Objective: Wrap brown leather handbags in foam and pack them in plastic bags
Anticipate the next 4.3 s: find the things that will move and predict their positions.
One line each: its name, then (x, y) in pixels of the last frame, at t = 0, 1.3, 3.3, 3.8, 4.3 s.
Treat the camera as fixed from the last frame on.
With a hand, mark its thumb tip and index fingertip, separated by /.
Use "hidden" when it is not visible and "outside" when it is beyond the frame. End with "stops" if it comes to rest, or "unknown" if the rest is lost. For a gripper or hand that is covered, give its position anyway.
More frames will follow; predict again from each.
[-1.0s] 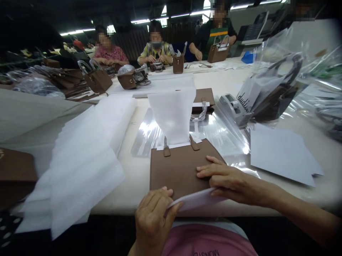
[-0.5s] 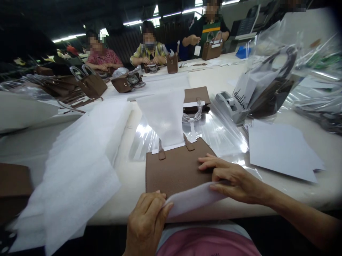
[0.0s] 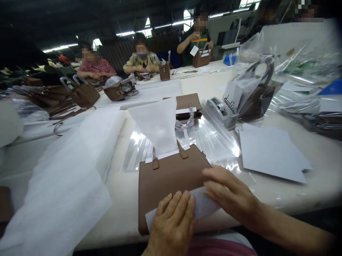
brown leather handbag: (172, 183) (179, 187) hidden hidden (171, 182)
white foam sheet: (156, 128) (180, 182) hidden hidden (173, 179)
left hand: (195, 215)/(199, 201) (199, 210)/(208, 198) unknown
right hand: (213, 202)/(207, 198) (210, 210)/(205, 212) (236, 110)/(241, 110) (238, 119)/(240, 123) (236, 156)/(242, 163)

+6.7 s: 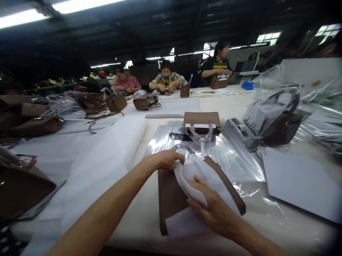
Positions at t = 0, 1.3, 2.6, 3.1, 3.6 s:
white foam sheet: (203, 185) (198, 190) hidden hidden hidden
left hand: (173, 163)/(184, 164) (169, 211)/(172, 216) unknown
right hand: (191, 204)/(183, 180) (193, 234)/(172, 224) unknown

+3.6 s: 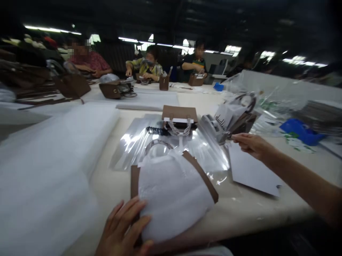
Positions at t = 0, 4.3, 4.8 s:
clear plastic bag: (163, 144) (163, 144) (170, 153)

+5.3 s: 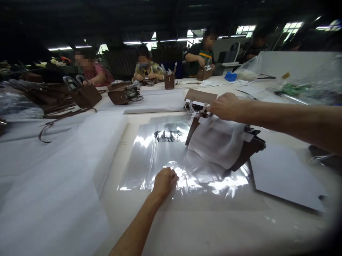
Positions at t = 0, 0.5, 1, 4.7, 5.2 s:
clear plastic bag: (176, 160) (172, 159) (177, 162) (163, 170) (172, 190)
left hand: (176, 177)/(175, 180) (174, 173)/(175, 177) (176, 157)/(173, 161) (146, 172)/(152, 168) (161, 169)/(155, 176)
right hand: (212, 105)/(218, 107) (189, 172)/(190, 175) (192, 188)/(187, 188) unknown

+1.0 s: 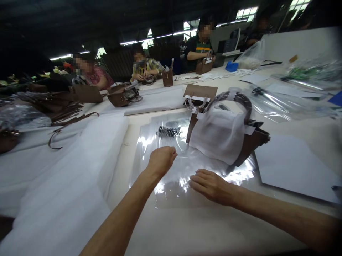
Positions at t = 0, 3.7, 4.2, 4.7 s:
clear plastic bag: (176, 160) (160, 168) (170, 188) (162, 199)
left hand: (176, 154)/(173, 158) (145, 171)/(151, 167) (158, 168)/(154, 174) (175, 175)/(170, 178)

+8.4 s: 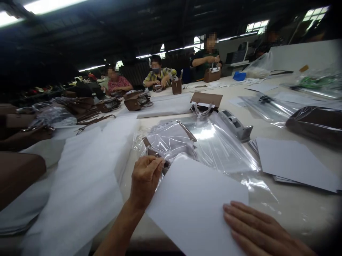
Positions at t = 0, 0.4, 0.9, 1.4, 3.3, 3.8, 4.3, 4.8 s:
white cardboard sheet: hidden (186, 183) (176, 167) (182, 167) (171, 135) (171, 135) (171, 135) (168, 133)
white cardboard sheet: (297, 164) (297, 164) (297, 164) (297, 164) (297, 164) (263, 160) (281, 180) (190, 177)
left hand: (162, 165)/(164, 160) (160, 163)/(163, 159) (179, 189)/(184, 186) (179, 188)/(184, 184) (231, 175)/(234, 174) (248, 159)/(247, 162) (195, 165)/(196, 154) (175, 153)/(175, 150)

